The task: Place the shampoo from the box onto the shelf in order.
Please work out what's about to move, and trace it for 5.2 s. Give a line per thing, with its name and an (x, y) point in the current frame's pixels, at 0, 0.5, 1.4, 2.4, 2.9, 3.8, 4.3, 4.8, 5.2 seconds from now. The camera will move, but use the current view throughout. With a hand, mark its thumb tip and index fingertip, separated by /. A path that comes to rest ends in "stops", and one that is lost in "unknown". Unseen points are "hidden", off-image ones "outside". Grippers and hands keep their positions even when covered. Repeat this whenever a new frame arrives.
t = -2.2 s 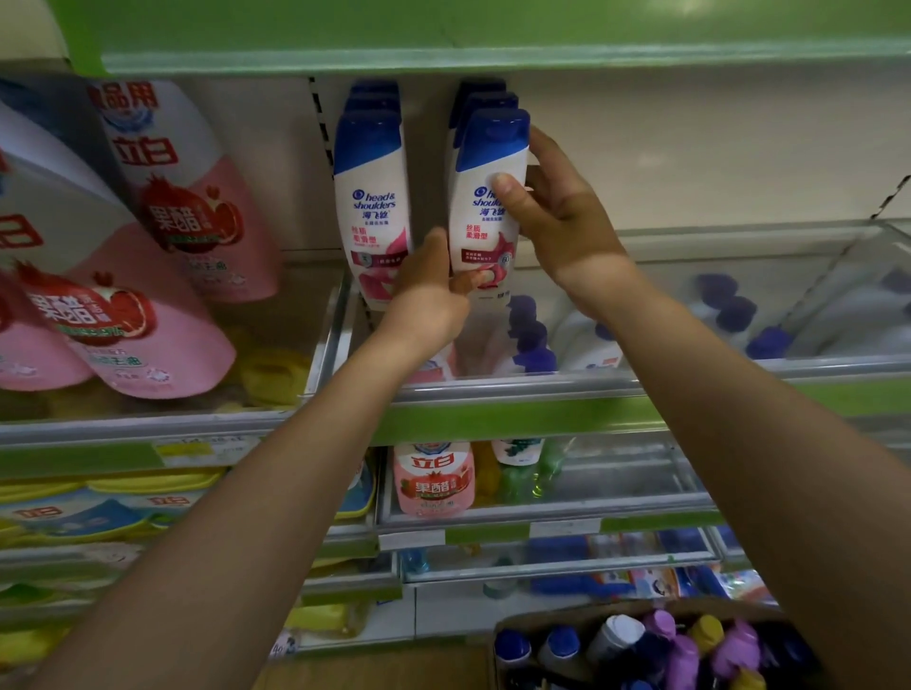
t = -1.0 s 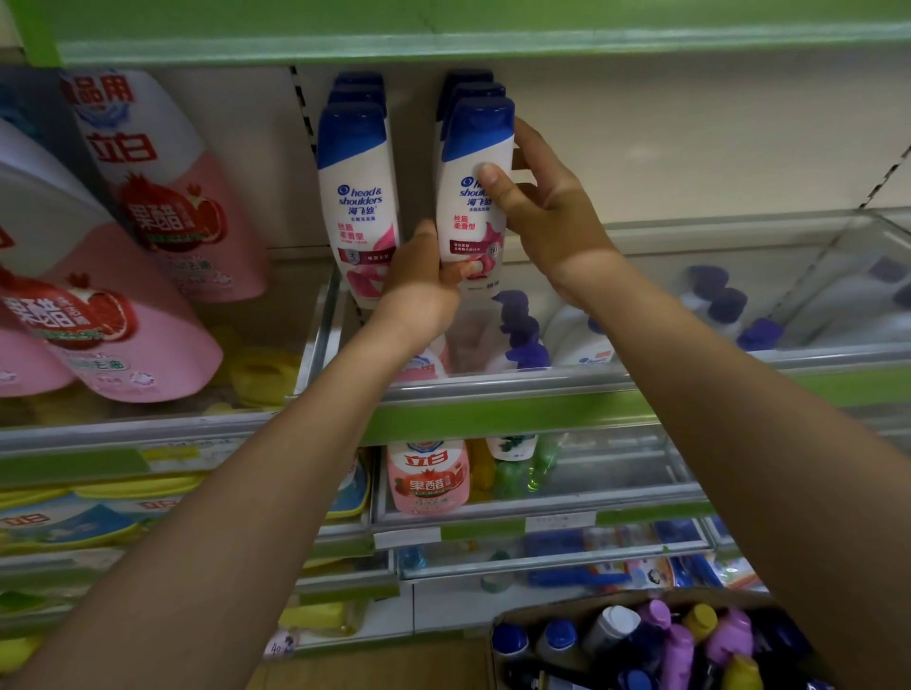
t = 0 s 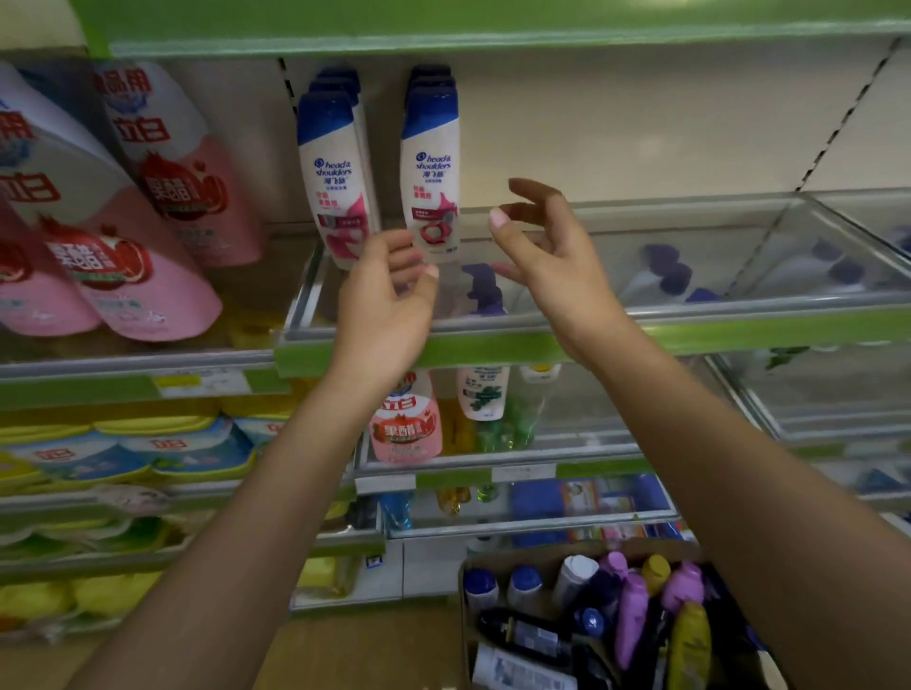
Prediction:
white and pink Head & Shoulders bottle: hidden outside outside outside (587, 647) (664, 576) (664, 547) (622, 515) (475, 415)
left hand: (429, 263)/(415, 227) (487, 536)/(474, 505) outside outside outside/(548, 655) outside/(671, 636) (621, 641)/(620, 594) (594, 620)/(587, 566) (457, 516)/(450, 472)
right hand: (492, 214)/(507, 182) (579, 476)/(567, 443) outside outside (600, 576)/(600, 575) (658, 504)/(630, 475) (689, 491)/(650, 443) (656, 424)/(607, 403) (489, 317)/(461, 302)

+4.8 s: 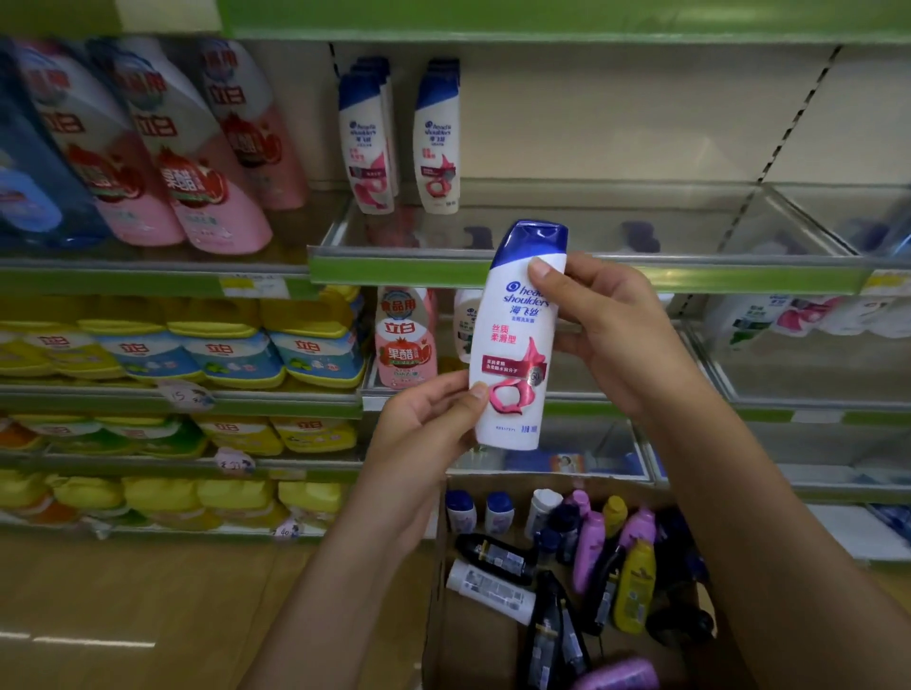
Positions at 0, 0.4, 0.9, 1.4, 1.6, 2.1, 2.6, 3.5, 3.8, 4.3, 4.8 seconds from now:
white and pink Head & Shoulders bottle: (517, 336) (429, 265) (394, 220) (457, 222) (455, 216) (432, 169) stops
left hand: (490, 390)/(494, 369) (413, 318)/(415, 303) (373, 262)/(383, 249) (428, 256)/(441, 244) (432, 251)/(442, 240) (428, 208)/(428, 194) (438, 204)/(432, 191) (436, 201)/(432, 192) (429, 207)/(414, 178) (479, 300)/(469, 283) (460, 488)/(460, 478)
right hand: (534, 270)/(516, 269) (440, 198)/(431, 199) (406, 160)/(400, 157) (480, 165)/(476, 169) (476, 164)/(473, 166) (435, 140)/(438, 121) (439, 139)/(446, 114) (437, 135)/(455, 106) (461, 147)/(488, 125) (525, 270)/(528, 244) (516, 450)/(511, 432)

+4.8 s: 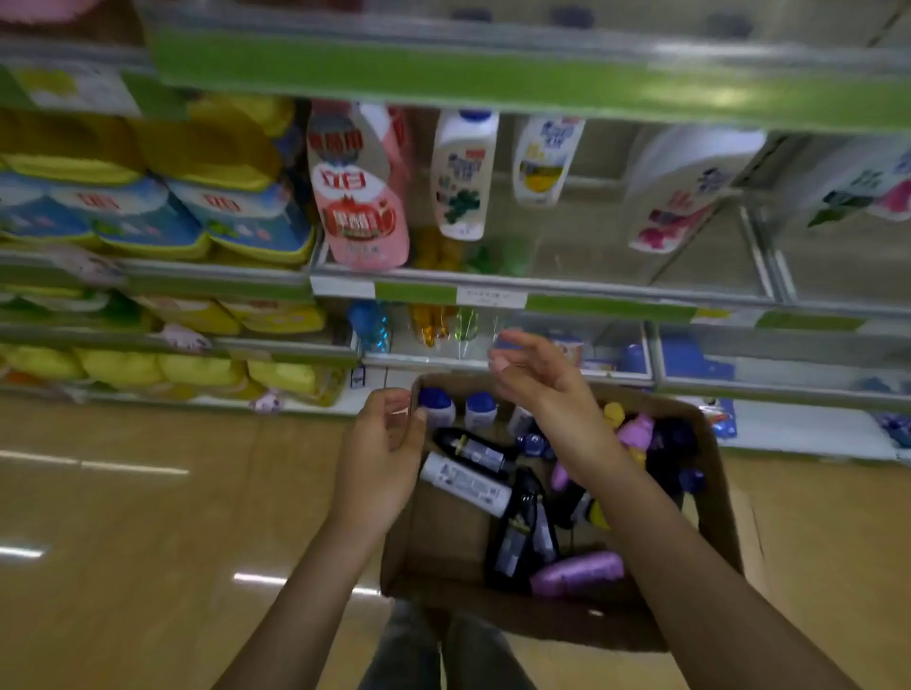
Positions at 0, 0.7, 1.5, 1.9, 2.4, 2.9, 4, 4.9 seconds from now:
navy Clear bottle with blue graphic: (531, 445) (531, 445) (541, 440) (544, 431) (580, 391) (577, 281) (562, 191) outside
left hand: (419, 409)/(419, 397) (463, 480)/(462, 468) (470, 481)/(473, 467) (493, 463)/(491, 444) (573, 441)/(558, 389) (589, 365)/(573, 319) (566, 340)/(546, 244) outside
right hand: (499, 364)/(495, 337) (534, 441)/(543, 419) (531, 450)/(540, 424) (550, 420)/(560, 400) (608, 311)/(595, 310) (574, 207)/(603, 183) (675, 30)/(620, 35) outside

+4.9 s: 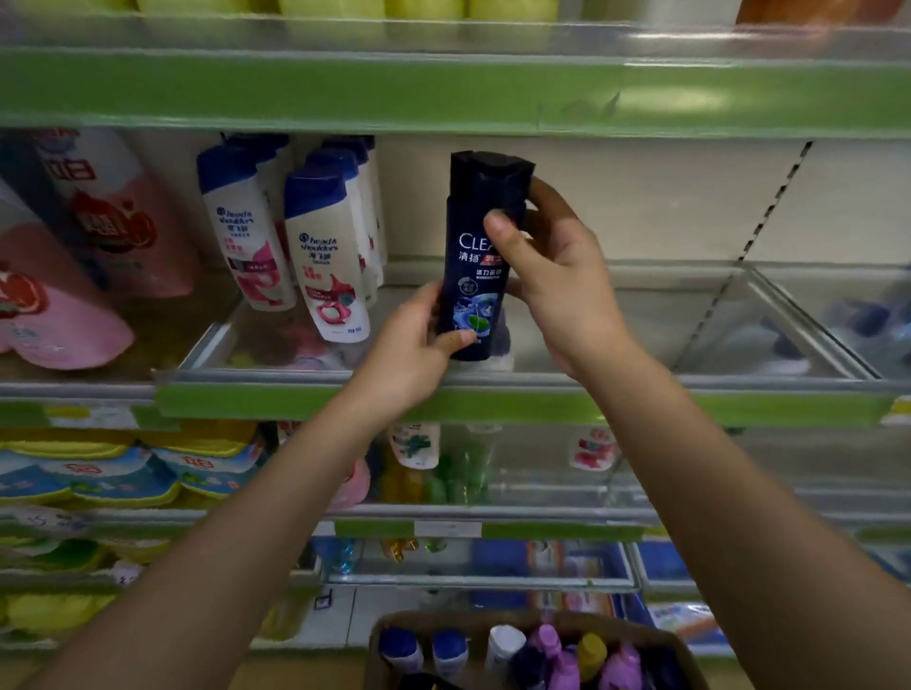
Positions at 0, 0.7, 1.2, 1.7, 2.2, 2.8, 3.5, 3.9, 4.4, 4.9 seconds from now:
navy Clear bottle with blue graphic: (481, 256) (470, 213) (471, 199) (469, 195) (469, 194) (468, 202) stops
left hand: (475, 331)/(472, 288) (467, 272)/(465, 239) (466, 250)/(456, 224) (461, 248)/(449, 225) (464, 250)/(447, 227) (479, 260)/(461, 234) (473, 530)/(477, 505) (445, 685)/(451, 660) outside outside
right hand: (489, 224)/(492, 190) (469, 178)/(475, 157) (471, 162)/(479, 141) (465, 162)/(482, 143) (466, 162)/(485, 153) (501, 214)/(504, 215) (521, 490)/(509, 484) (527, 627)/(520, 624) (534, 686)/(546, 652) outside/(531, 646)

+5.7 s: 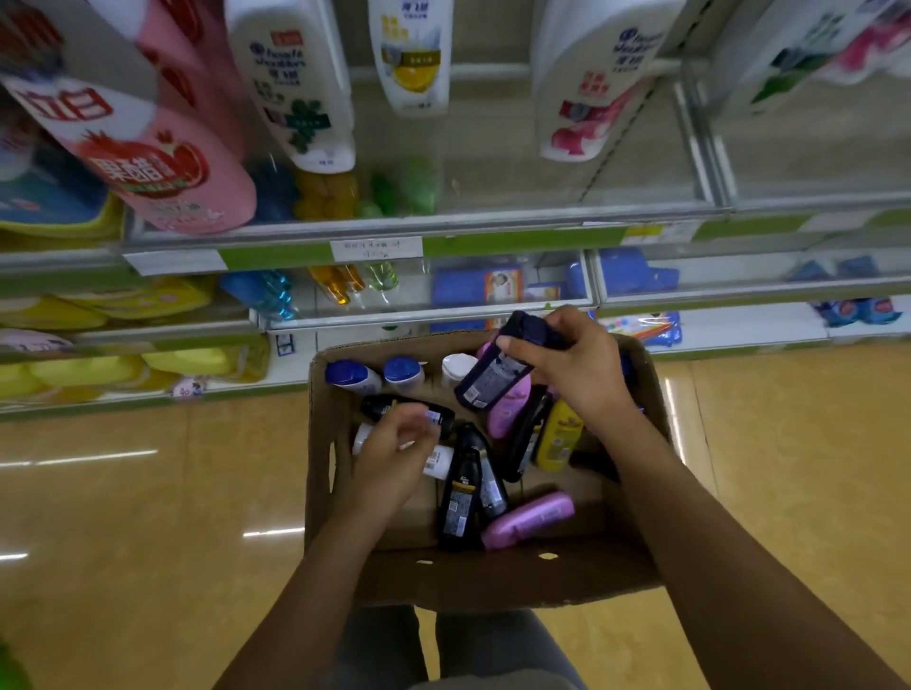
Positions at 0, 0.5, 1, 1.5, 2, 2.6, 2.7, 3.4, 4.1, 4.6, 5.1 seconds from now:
navy Clear bottle with lime graphic: (503, 363) (510, 334) (504, 211) (524, 120) outside hidden hidden hidden outside outside outside
left hand: (438, 427)/(436, 405) (502, 385)/(492, 343) (537, 322)/(477, 263) (573, 276)/(498, 209) (475, 259)/(453, 159) outside outside outside outside outside outside
right hand: (498, 340)/(541, 345) (523, 232)/(562, 246) (475, 79)/(497, 121) outside/(525, 9) outside unknown

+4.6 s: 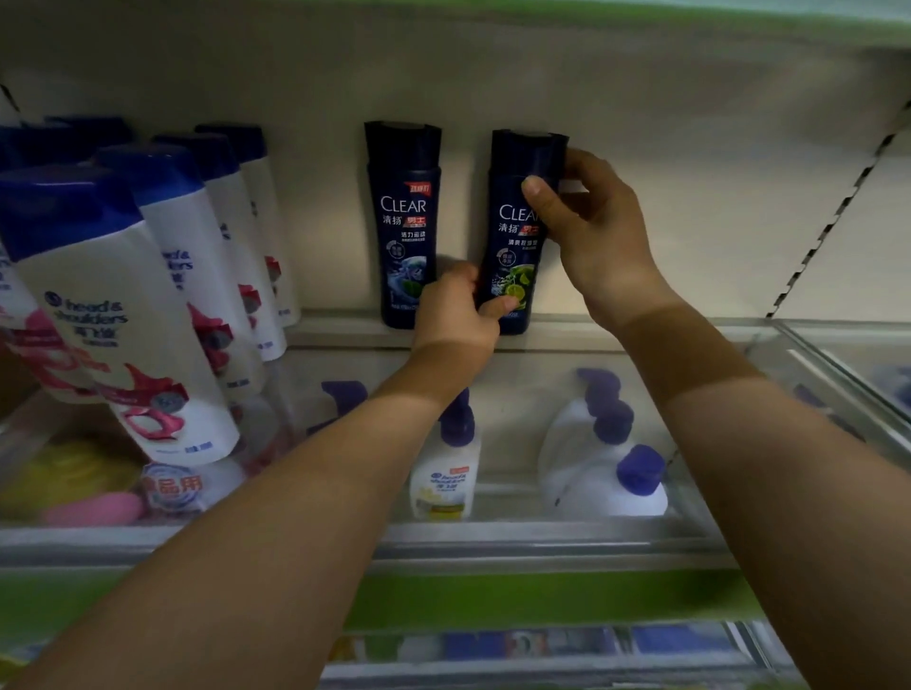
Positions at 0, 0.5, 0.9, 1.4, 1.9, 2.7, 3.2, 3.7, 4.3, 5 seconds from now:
navy Clear bottle with lime graphic: (518, 232) (519, 230) (519, 230) (551, 275) (551, 275) hidden hidden hidden hidden hidden
left hand: (509, 290)/(481, 274) (511, 289)/(486, 286) (520, 300)/(497, 294) (612, 553)/(562, 451) outside outside outside outside outside outside
right hand: (526, 180)/(537, 157) (526, 181)/(544, 169) (545, 199)/(582, 165) (619, 419)/(609, 371) outside outside outside outside outside outside

